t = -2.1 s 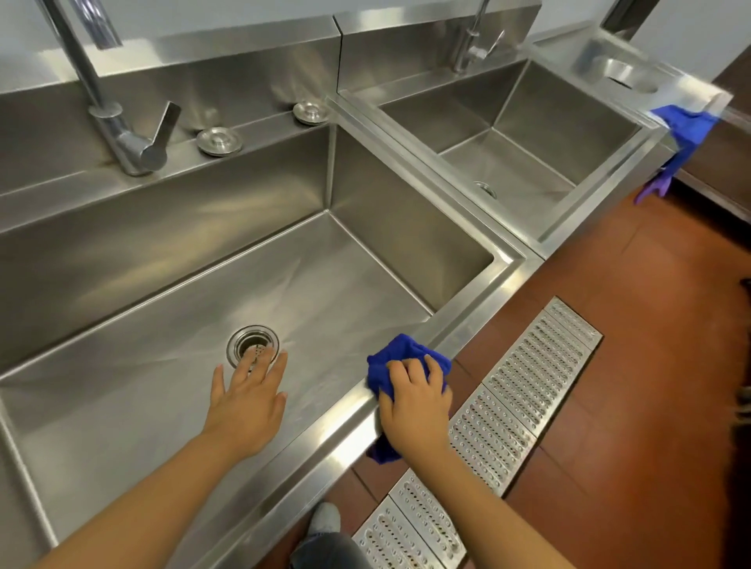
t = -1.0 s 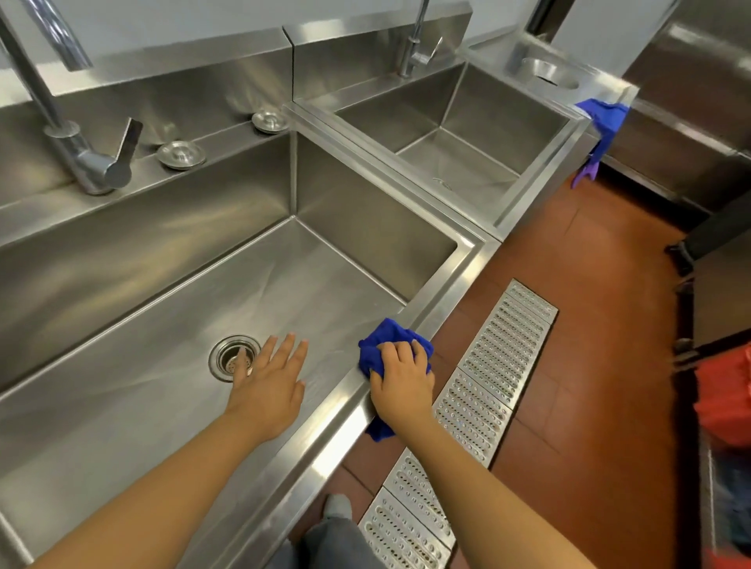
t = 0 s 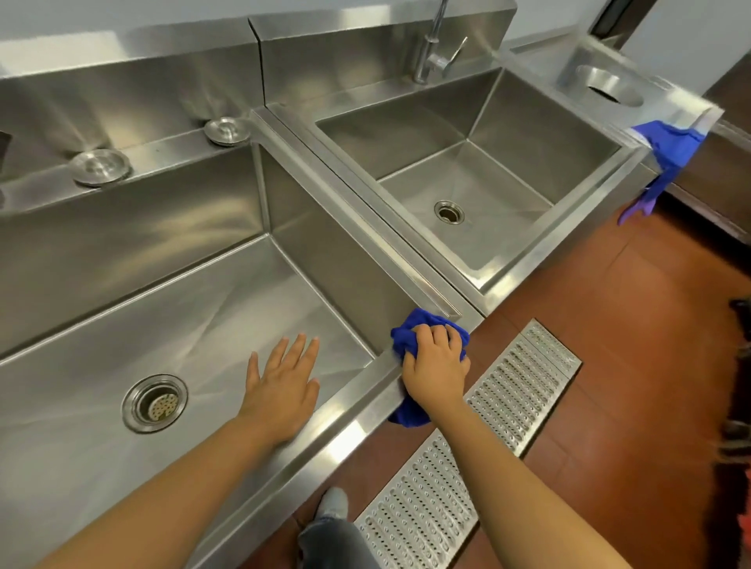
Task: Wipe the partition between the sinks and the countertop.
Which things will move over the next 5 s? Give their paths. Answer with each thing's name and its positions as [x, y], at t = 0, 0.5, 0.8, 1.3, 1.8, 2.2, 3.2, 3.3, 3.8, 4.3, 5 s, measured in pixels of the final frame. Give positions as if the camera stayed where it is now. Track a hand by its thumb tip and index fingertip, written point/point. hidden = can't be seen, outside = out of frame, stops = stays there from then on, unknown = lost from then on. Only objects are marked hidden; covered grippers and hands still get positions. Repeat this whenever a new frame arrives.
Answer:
blue cloth: [427, 344] [440, 333] [440, 332] [456, 301] [410, 263] [428, 276] [378, 230] [383, 232] [373, 226] [368, 228] [337, 197]
left hand: [314, 371]/[311, 331] [313, 369]/[311, 329] [338, 345]/[339, 303] [370, 290]/[361, 259] [335, 297]/[316, 269] [341, 295]/[321, 272] [318, 290]/[303, 259] [316, 299]/[302, 271] [321, 282]/[306, 251] [312, 302]/[295, 281] [312, 263]/[282, 251]
right hand: [410, 350]/[414, 337] [426, 342]/[425, 327] [430, 343]/[429, 318] [441, 318]/[422, 306] [382, 259]/[369, 241] [400, 287]/[391, 264] [344, 230]/[337, 206] [352, 235]/[344, 210] [343, 224]/[333, 201] [343, 233]/[338, 215] [310, 197]/[303, 179]

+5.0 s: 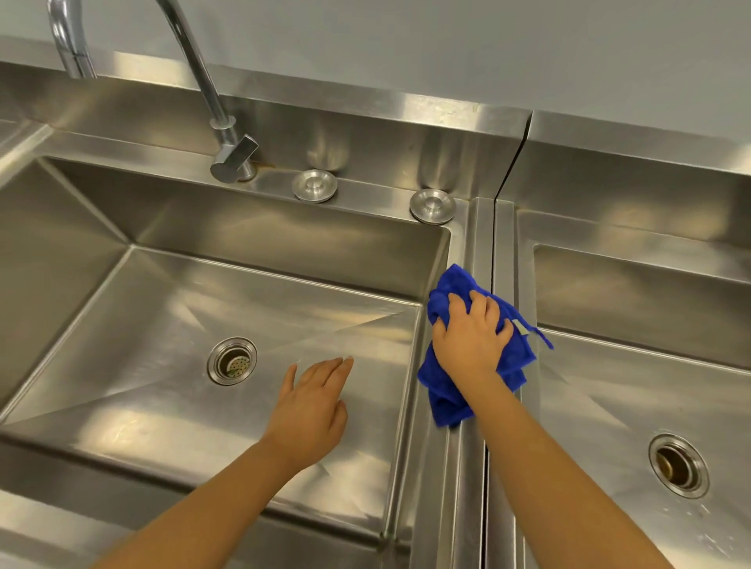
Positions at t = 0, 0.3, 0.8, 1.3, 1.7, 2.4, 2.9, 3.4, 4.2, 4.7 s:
blue cloth: [473, 343] [472, 366] [475, 291] [478, 263] [478, 263] [477, 252] [440, 232] [444, 228] [428, 223] [406, 220]
round metal drain cover: [432, 206] [432, 206] [432, 206] [432, 206] [431, 204] [417, 207] [355, 223] [342, 222] [313, 230] [288, 226]
left hand: [339, 401]/[351, 354] [353, 333]/[361, 302] [384, 266]/[390, 238] [407, 225]/[412, 210] [430, 203]/[427, 191] [417, 205]/[414, 193] [348, 236]/[348, 220] [335, 234]/[334, 218] [305, 246]/[307, 228] [283, 232]/[284, 219]
right hand: [440, 320]/[454, 297] [435, 356]/[449, 328] [449, 267]/[463, 246] [458, 234]/[470, 219] [453, 247]/[467, 228] [457, 224]/[468, 206] [409, 208]/[417, 190] [426, 214]/[430, 198] [409, 211]/[414, 197] [387, 214]/[389, 199]

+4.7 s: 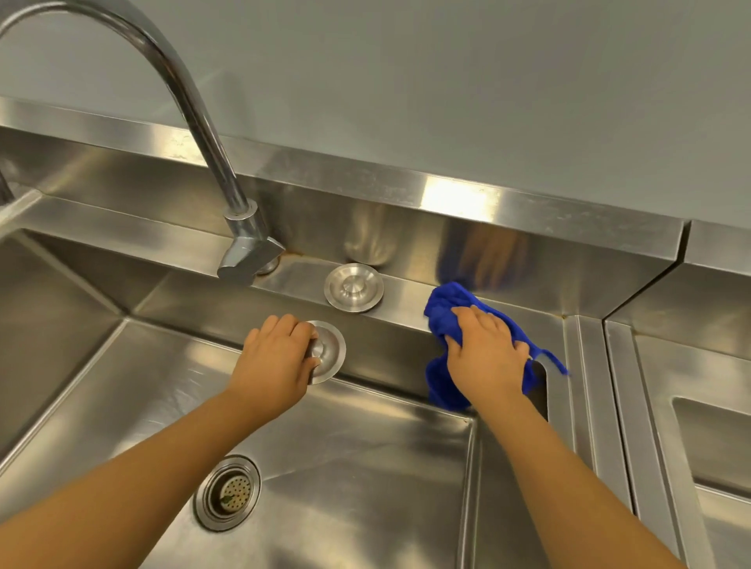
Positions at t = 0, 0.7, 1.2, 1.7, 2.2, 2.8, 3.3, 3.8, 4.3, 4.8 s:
blue cloth: [479, 344] [443, 336] [445, 337] [446, 335] [448, 340] [445, 336] [396, 320] [380, 313] [383, 313] [377, 188]
round metal drain cover: [317, 351] [211, 317] [210, 258] [219, 252] [211, 254] stops
round metal drain cover: [353, 287] [353, 287] [353, 287] [353, 287] [353, 287] [357, 288] [277, 330] [242, 345] [262, 339] [272, 321]
left hand: [310, 356]/[312, 335] [208, 316]/[210, 300] [203, 263]/[195, 249] [212, 255]/[203, 245] [283, 353]/[287, 337] [361, 282]/[351, 267] [277, 333]/[265, 325] [234, 360]/[226, 345] [255, 345]/[248, 331] [266, 335]/[257, 319]
right hand: [453, 334]/[455, 310] [420, 328]/[428, 307] [421, 327]/[430, 302] [423, 329]/[429, 303] [420, 338]/[425, 310] [421, 339]/[424, 306] [366, 314]/[372, 294] [353, 303]/[358, 293] [361, 313]/[356, 299] [391, 190]/[386, 146]

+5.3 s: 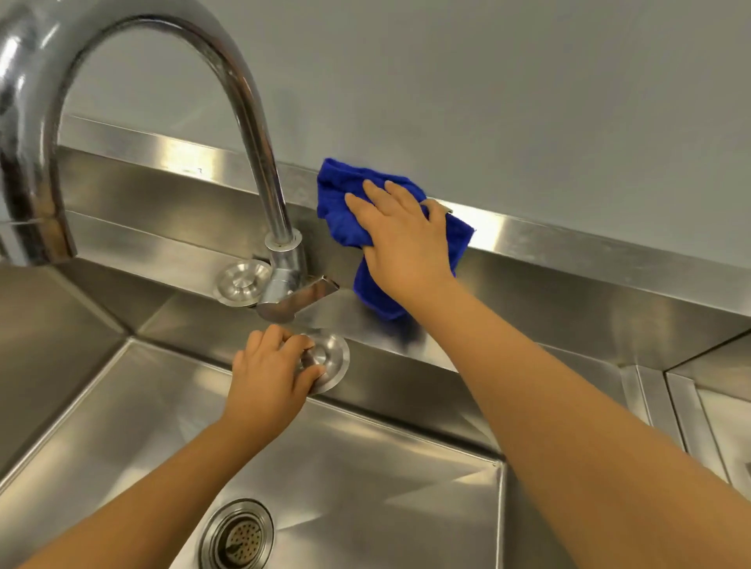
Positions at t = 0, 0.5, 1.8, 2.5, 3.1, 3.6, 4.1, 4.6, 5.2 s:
blue cloth: [381, 230] [459, 243] [682, 311] [394, 263] [465, 315] [499, 323] [546, 324] [593, 322] [652, 364]
round metal drain cover: [319, 360] [347, 360] [407, 369] [309, 378] [330, 362] [363, 356] [390, 343] [416, 337] [439, 341]
left hand: [312, 374]/[304, 359] [339, 374]/[335, 357] [408, 373]/[394, 364] [305, 383]/[298, 374] [324, 369]/[318, 358] [357, 364]/[352, 352] [382, 354]/[377, 337] [407, 348]/[402, 328] [428, 353]/[426, 332]
right hand: [369, 231]/[353, 186] [445, 251]/[436, 204] [666, 351]/[672, 289] [399, 277]/[366, 242] [476, 348]/[437, 305] [508, 350]/[456, 313] [564, 358]/[515, 311] [609, 358]/[559, 306] [694, 426]/[619, 361]

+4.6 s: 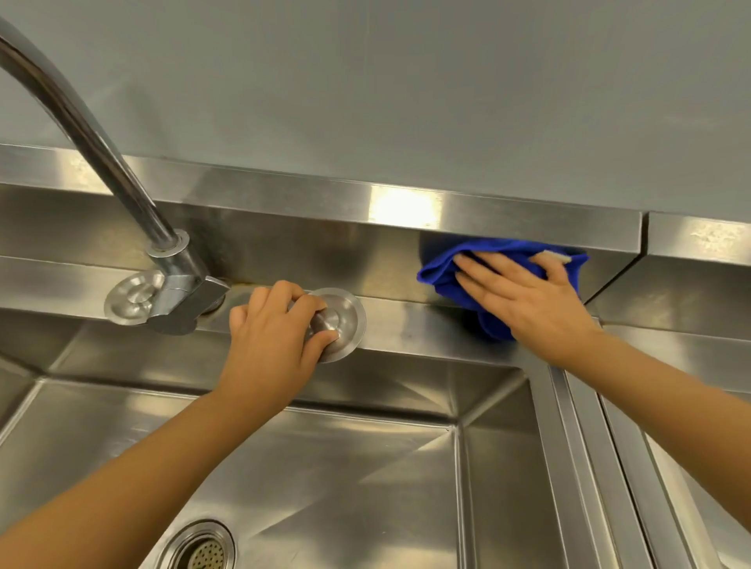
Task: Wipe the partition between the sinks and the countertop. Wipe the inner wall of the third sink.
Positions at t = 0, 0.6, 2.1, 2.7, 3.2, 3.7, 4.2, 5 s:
blue cloth: [501, 279] [560, 309] [516, 359] outside hidden hidden hidden outside
round metal drain cover: [331, 324] [356, 324] [361, 322] [361, 322] [361, 322] [361, 322] [361, 322] hidden
left hand: [323, 336]/[316, 317] [347, 337]/[341, 317] [342, 373]/[337, 340] outside unknown
right hand: [520, 310]/[468, 269] [601, 359]/[531, 312] [534, 375]/[494, 329] outside unknown

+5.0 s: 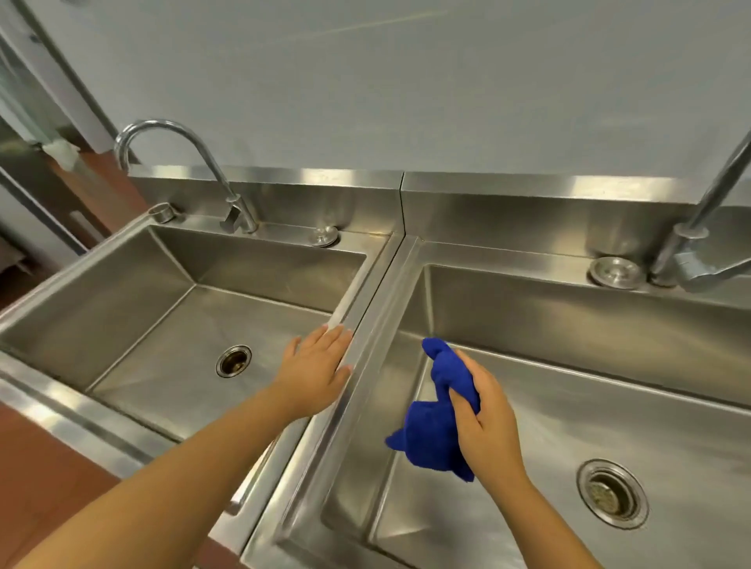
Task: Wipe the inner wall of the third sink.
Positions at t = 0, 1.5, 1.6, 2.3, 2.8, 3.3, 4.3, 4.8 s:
blue cloth: [440, 413] [415, 311] [416, 322] [418, 312] [416, 318] [418, 331] [422, 362] [419, 335]
left hand: [351, 358]/[350, 324] [400, 281]/[412, 267] [402, 281]/[412, 267] [402, 279]/[412, 267] [397, 279]/[410, 268] stops
right hand: [458, 386]/[442, 355] [421, 294]/[426, 281] [422, 303]/[426, 292] [420, 296]/[425, 283] [421, 301]/[425, 290] [423, 314]/[428, 303] [429, 343]/[427, 342] [424, 319]/[426, 311]

